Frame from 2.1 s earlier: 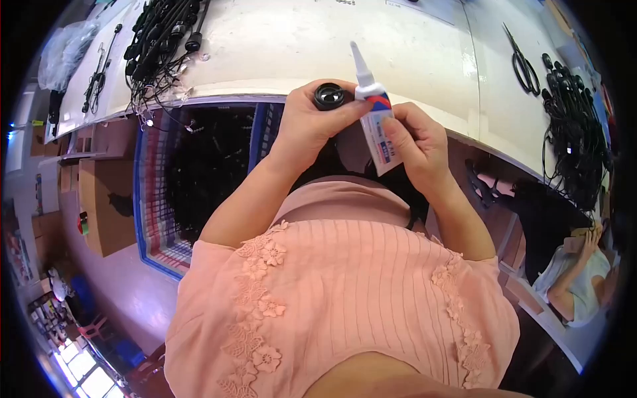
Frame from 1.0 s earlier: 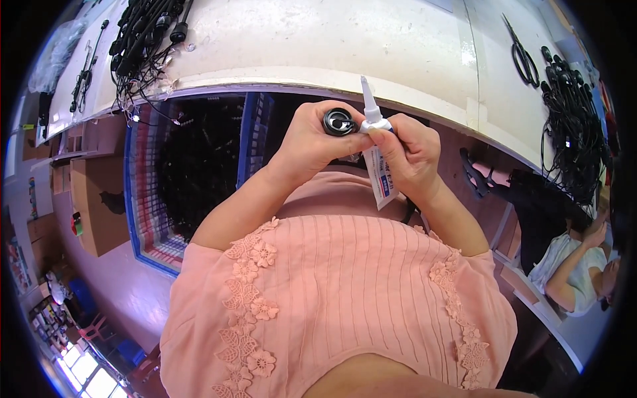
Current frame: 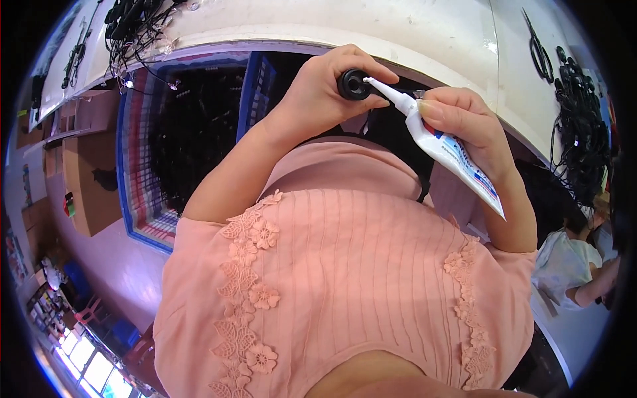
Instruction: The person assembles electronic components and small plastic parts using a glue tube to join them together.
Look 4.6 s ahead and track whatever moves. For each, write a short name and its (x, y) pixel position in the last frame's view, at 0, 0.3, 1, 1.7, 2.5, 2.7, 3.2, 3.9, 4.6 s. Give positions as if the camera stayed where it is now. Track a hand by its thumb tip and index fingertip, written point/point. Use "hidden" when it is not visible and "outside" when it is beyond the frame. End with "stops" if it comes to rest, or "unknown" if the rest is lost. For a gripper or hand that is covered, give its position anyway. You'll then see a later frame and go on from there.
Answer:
white glue tube: (446, 149) (435, 154) (439, 145) (437, 10) outside stops
black gooseneck lamp with round housing: (354, 85) (354, 89) (357, 87) (363, 76) (342, 38) (351, 42) (360, 61) (351, 69) (361, 82)
left hand: (376, 102)/(392, 80) (377, 107)/(393, 85) (377, 101)/(391, 81) (379, 108)/(394, 75) (390, 39)/outside (399, 47)/outside (413, 78)/(400, 12) (372, 84)/(380, 35) (371, 70)/(389, 73)
right hand: (428, 106)/(422, 127) (412, 114)/(413, 138) (400, 111)/(405, 132) outside (339, 120)/(339, 122) (330, 126)/(330, 123) (324, 123)/(323, 123) (359, 100)/(360, 101) (361, 101)/(363, 103)

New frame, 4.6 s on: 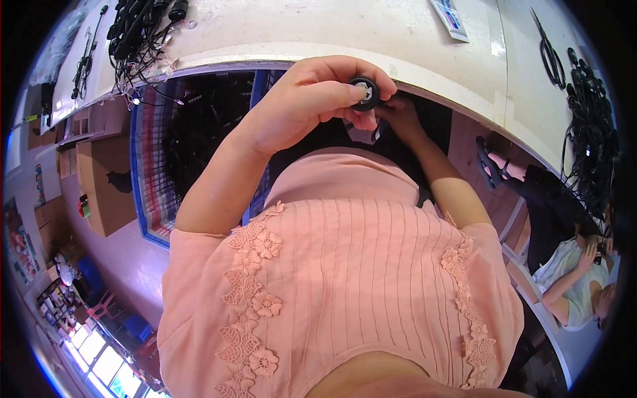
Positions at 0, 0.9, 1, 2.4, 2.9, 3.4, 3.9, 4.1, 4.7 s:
black gooseneck lamp with round housing: (364, 94) (370, 91) (374, 88) (242, 55) (287, 46) (329, 53) (358, 64) (349, 64) (335, 74)
black ring cap: outside outside outside outside outside outside outside outside (367, 30)
small clear lens: hidden hidden hidden hidden (367, 12) (352, 19) (361, 60) (353, 62) (337, 71)
left hand: (365, 91)/(387, 90) (373, 95)/(395, 85) (375, 94)/(398, 81) (236, 68)/(264, 19) (286, 68)/(314, 41) (333, 73)/(345, 51) (359, 89)/(367, 67) (349, 90)/(364, 65) (332, 96)/(351, 73)
right hand: (369, 109)/(371, 111) (366, 113)/(369, 114) (366, 112)/(368, 113) outside (369, 8)/(370, 4) (358, 25)/(350, 8) (380, 50)/(363, 27) outside (364, 18)/(371, 31)

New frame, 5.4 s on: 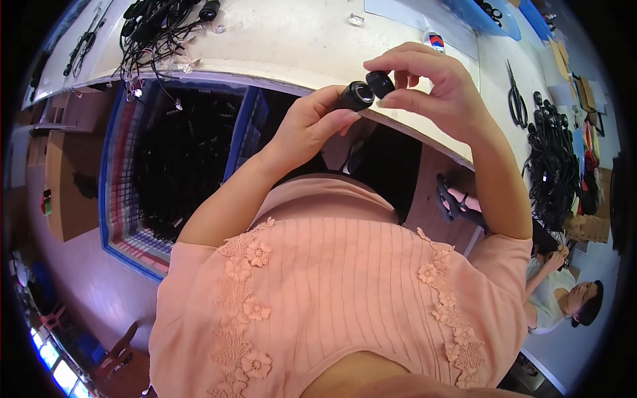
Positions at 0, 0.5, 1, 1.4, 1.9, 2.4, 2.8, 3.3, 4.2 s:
black gooseneck lamp with round housing: (355, 98) (367, 114) (380, 116) (380, 111) (385, 119) (383, 118) (383, 108) (386, 100) (439, 67)
black ring cap: (379, 84) (384, 107) (397, 112) (396, 105) (403, 118) (402, 113) (400, 102) (408, 97) outside
left hand: (355, 114)/(364, 105) (371, 125)/(377, 118) (383, 132)/(389, 120) (385, 129)/(393, 117) (387, 132)/(394, 123) (391, 133)/(395, 122) (383, 127)/(387, 110) (386, 122)/(388, 105) (396, 28)/(393, 3)
right hand: (391, 99)/(376, 67) (397, 117)/(380, 90) (398, 127)/(390, 94) (403, 123)/(394, 90) (413, 129)/(396, 96) (410, 133)/(406, 100) (397, 119)/(410, 98) (412, 117)/(420, 98) (484, 151)/(469, 154)

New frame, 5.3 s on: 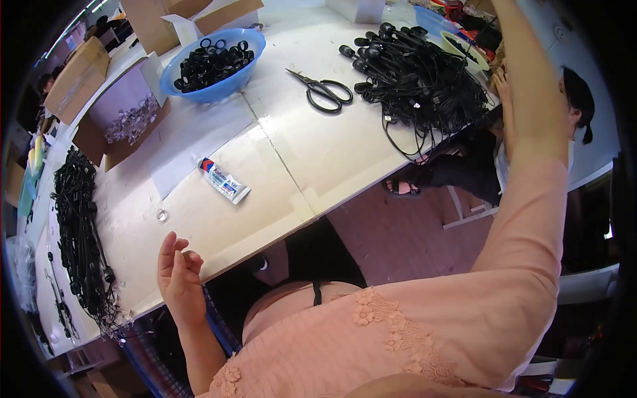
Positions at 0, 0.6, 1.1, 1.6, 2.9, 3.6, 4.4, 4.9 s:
black gooseneck lamp with round housing: hidden hidden hidden hidden (152, 322) (196, 256) (198, 299) (197, 292)
left hand: (176, 254)/(172, 233) (174, 269)/(168, 251) (81, 268)/(74, 267) (80, 238)/(79, 240) (146, 329)/(140, 316) (162, 314)/(179, 297) (129, 326)/(134, 296) (130, 331)/(130, 296)
right hand: outside (437, 38)/(440, 35) (215, 187)/(204, 186) (183, 234)/(179, 233) (171, 292)/(151, 272) (247, 265)/(242, 264) (264, 285)/(255, 275) (277, 264)/(272, 261)

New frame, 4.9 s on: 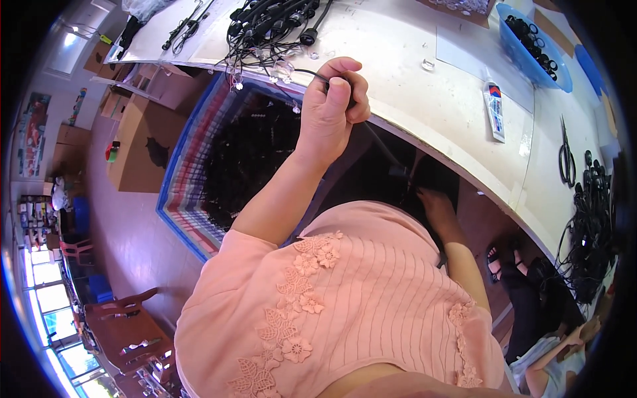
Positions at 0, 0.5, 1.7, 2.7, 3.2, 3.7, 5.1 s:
black gooseneck lamp with round housing: (376, 137) (387, 166) (427, 173) (441, 196) (445, 202) (442, 206) (439, 205)
left hand: (331, 80)/(359, 65) (397, 111)/(400, 109) (413, 149)/(412, 152) (422, 162)/(421, 159) (422, 164)/(421, 162) stops
right hand: (421, 197)/(419, 190) (428, 211)/(424, 201) (428, 170)/(424, 176) (439, 172)/(434, 176) (440, 174)/(435, 179) (440, 176)/(433, 179) (438, 179)/(434, 176)

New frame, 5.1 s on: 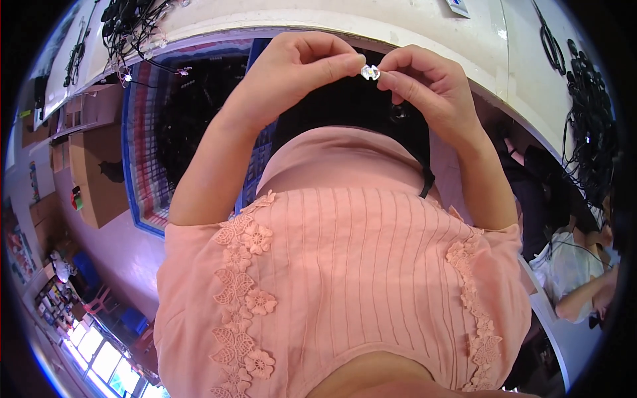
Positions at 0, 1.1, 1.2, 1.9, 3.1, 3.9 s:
white glue tube: (458, 7) (458, 7) (458, 7) (458, 7) (386, 70) (389, 89)
black gooseneck lamp with round housing: (399, 110) (381, 107) (377, 106) (317, 30) (333, 50) (339, 59)
left hand: (357, 64)/(358, 67) (360, 57)/(365, 62) (360, 58)/(364, 61) (359, 34)/(353, 27) (376, 62)/(374, 50) (381, 79)/(375, 67)
right hand: (386, 77)/(380, 74) (379, 76)/(374, 64) (379, 74)/(372, 64) (402, 63)/(390, 47) (380, 55)/(387, 63) (382, 69)/(390, 82)

